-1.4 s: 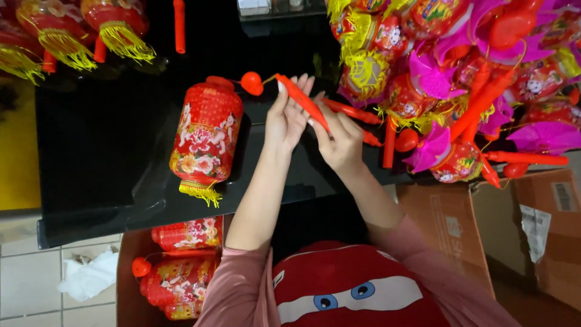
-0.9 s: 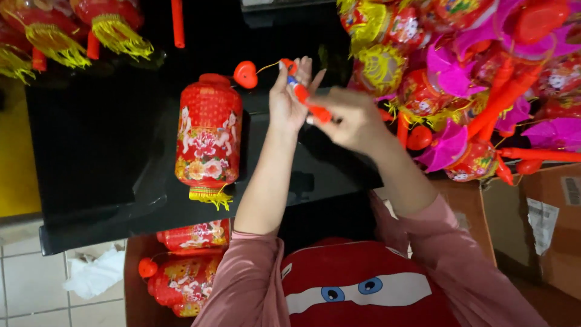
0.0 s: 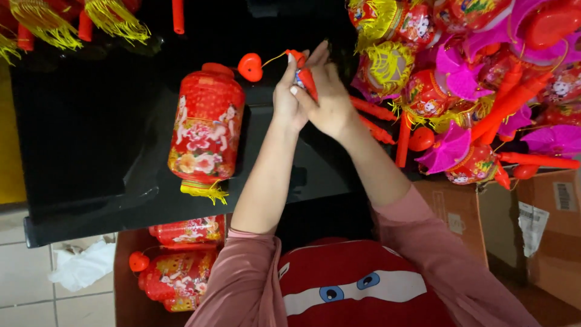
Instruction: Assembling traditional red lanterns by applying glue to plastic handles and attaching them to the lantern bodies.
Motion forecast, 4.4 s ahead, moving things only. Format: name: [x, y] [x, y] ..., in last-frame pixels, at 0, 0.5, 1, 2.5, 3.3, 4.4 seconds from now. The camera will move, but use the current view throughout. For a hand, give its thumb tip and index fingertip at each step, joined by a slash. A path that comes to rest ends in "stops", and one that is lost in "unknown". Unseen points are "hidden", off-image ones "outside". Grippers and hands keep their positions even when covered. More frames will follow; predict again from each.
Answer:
red plastic lantern handle: [308, 82] [314, 62] [308, 56] [311, 85] [309, 79] [306, 78]
small blue and white battery: [299, 80] [297, 70] [295, 59] [309, 60] stops
left hand: [291, 57]/[308, 54] [269, 59]/[280, 48] [283, 58]/[288, 49] [288, 61]/[294, 49] [283, 58]/[286, 44] [285, 60]/[288, 44]
right hand: [299, 91]/[305, 62] [312, 65]/[315, 54] [304, 62]/[313, 44] [317, 97]/[324, 90] [315, 97]/[327, 91] [317, 95]/[319, 92]

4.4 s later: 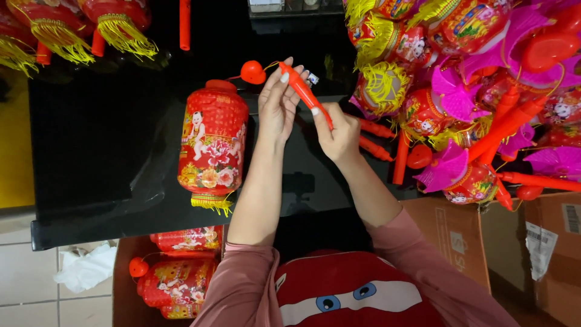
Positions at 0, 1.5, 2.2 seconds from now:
red printed lantern with yellow tassel and heart charm: [213, 141] [220, 141] [225, 145]
red plastic lantern handle: [306, 94] [312, 99] [314, 108]
left hand: [286, 77]/[289, 61] [294, 85]/[297, 67] [299, 93]/[303, 71]

